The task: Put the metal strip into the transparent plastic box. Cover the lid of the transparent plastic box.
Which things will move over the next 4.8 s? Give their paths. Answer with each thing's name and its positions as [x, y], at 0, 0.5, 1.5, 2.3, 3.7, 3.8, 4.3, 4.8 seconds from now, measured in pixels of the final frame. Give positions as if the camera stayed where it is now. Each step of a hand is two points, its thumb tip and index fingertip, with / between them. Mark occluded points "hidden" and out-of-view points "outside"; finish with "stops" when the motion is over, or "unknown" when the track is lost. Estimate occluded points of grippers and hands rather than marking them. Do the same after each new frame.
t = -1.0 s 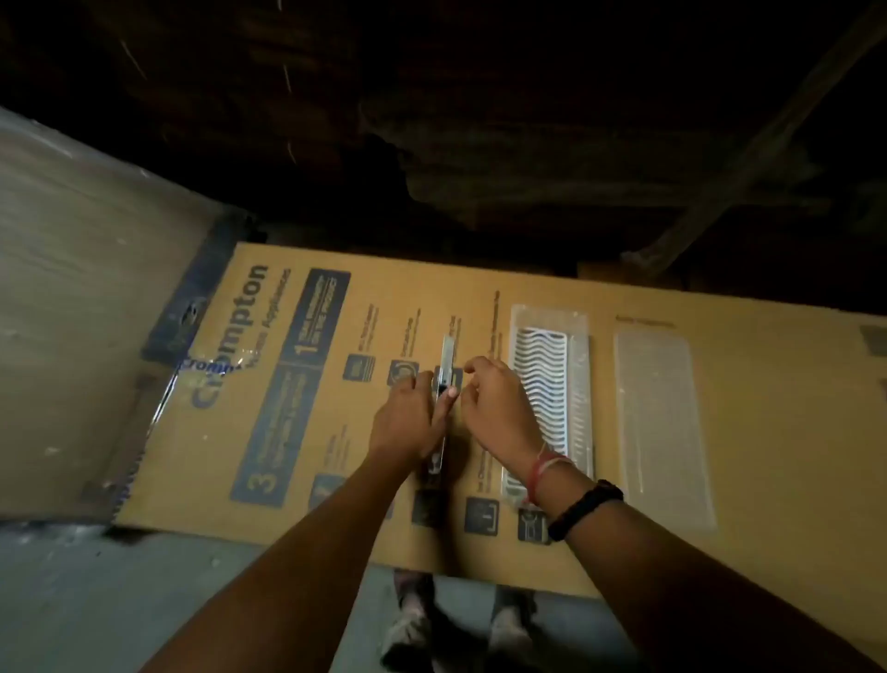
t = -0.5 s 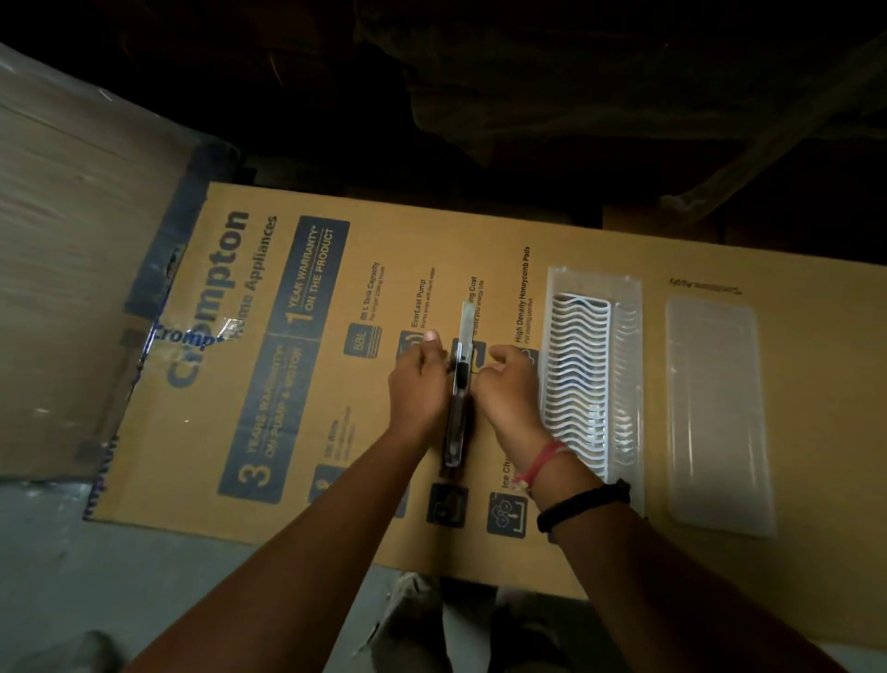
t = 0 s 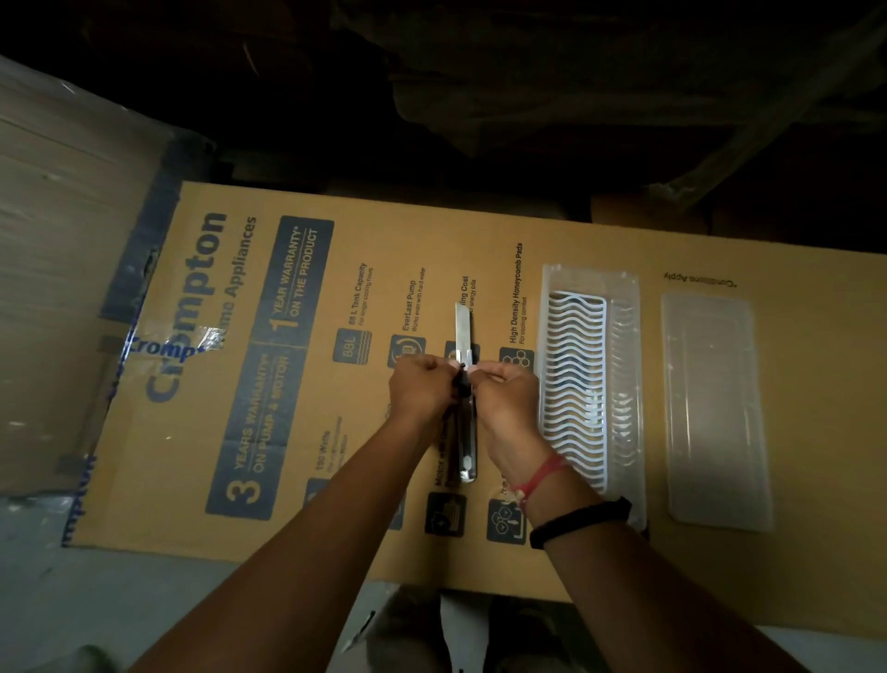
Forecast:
metal strip (silver utility knife): [466, 391] [471, 382] [512, 389] [581, 404] [598, 399] stops
transparent plastic lid: [715, 408] [715, 408] [715, 408] [715, 408] [709, 412] [707, 410] [729, 404] [619, 384]
left hand: [454, 363]/[465, 372] [463, 351]/[467, 362] [505, 371]/[522, 344] [576, 402]/[589, 392] [548, 360]/[545, 347] [550, 357]/[547, 343] [552, 353]/[552, 337] [543, 338]/[554, 351]
right hand: [473, 373]/[471, 366] [464, 368]/[465, 368] [509, 422]/[519, 372] [568, 441]/[575, 425] [661, 412]/[737, 368] [653, 420]/[731, 372] [676, 407]/[755, 357] [562, 390]/[642, 320]

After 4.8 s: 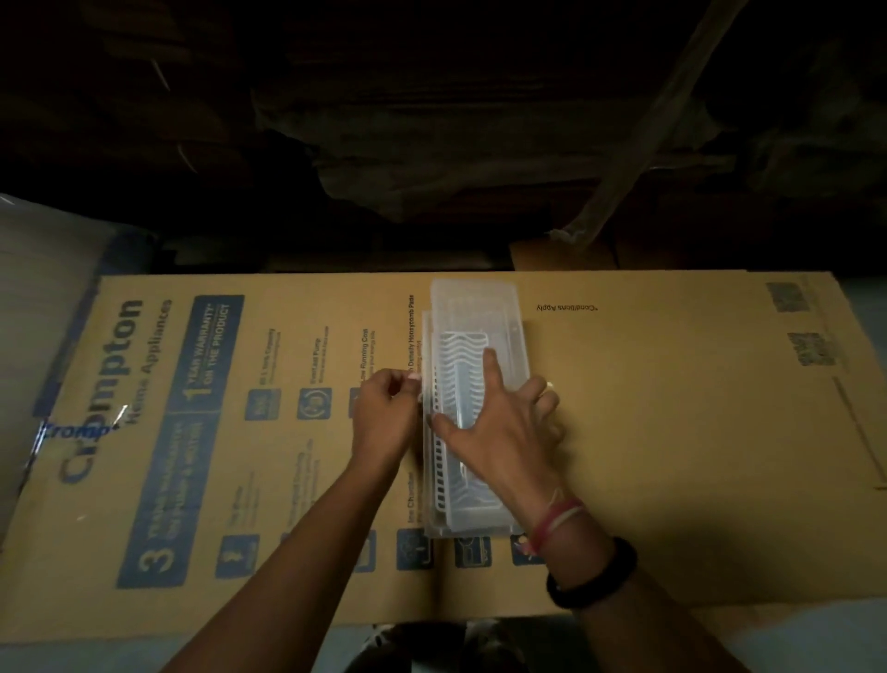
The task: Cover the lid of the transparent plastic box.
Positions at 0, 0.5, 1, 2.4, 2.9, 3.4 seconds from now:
transparent plastic lid: [482, 402] [468, 418] stops
left hand: [414, 371]/[424, 381] [427, 401]/[429, 408] [424, 401]/[425, 408] [435, 509]/[422, 515] [437, 514]/[419, 509] [465, 412]/[428, 311]
right hand: [431, 414]/[493, 346] [417, 428]/[479, 368] [456, 443]/[530, 387] [494, 302]/[501, 317] [496, 307]/[503, 332] [496, 383]/[503, 376]

